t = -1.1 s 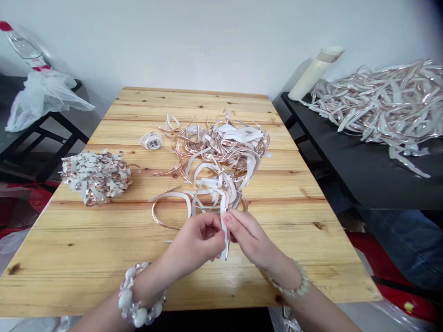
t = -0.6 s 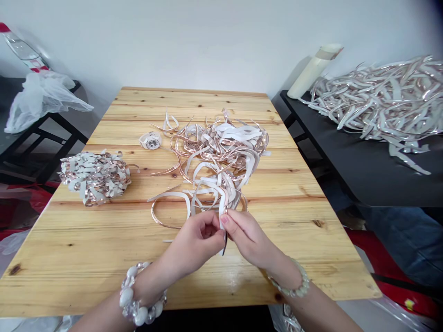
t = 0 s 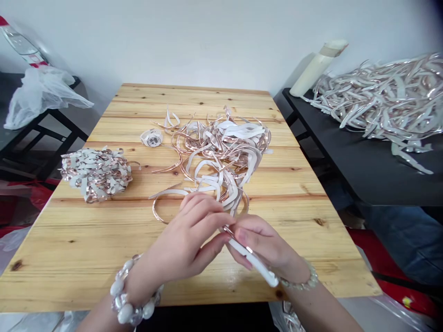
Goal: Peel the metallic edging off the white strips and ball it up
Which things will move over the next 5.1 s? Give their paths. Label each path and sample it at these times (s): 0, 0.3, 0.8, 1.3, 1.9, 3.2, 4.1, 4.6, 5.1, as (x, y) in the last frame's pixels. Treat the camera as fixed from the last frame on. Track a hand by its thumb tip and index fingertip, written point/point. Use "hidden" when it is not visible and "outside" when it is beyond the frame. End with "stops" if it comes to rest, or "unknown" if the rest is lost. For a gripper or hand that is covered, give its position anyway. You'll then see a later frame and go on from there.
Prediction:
white strip with rose-gold edging: (249, 256) (234, 211) (234, 199) (226, 199) (225, 204) (227, 208) (223, 209) (225, 208) (221, 211)
left hand: (223, 236)/(237, 226) (215, 215)/(219, 215) (223, 217)/(228, 213) (215, 214)/(222, 207) (214, 217)/(219, 220) (215, 212)/(225, 211) (215, 219)/(217, 225) (220, 219)/(223, 220) (209, 212)/(209, 223)
right hand: (233, 231)/(242, 261) (262, 210)/(235, 224) (228, 213)/(228, 225) (219, 220)/(226, 230) (221, 223)/(229, 230) (225, 225)/(237, 235) (225, 226)/(234, 233) (225, 226)/(237, 235) (222, 233)/(232, 241)

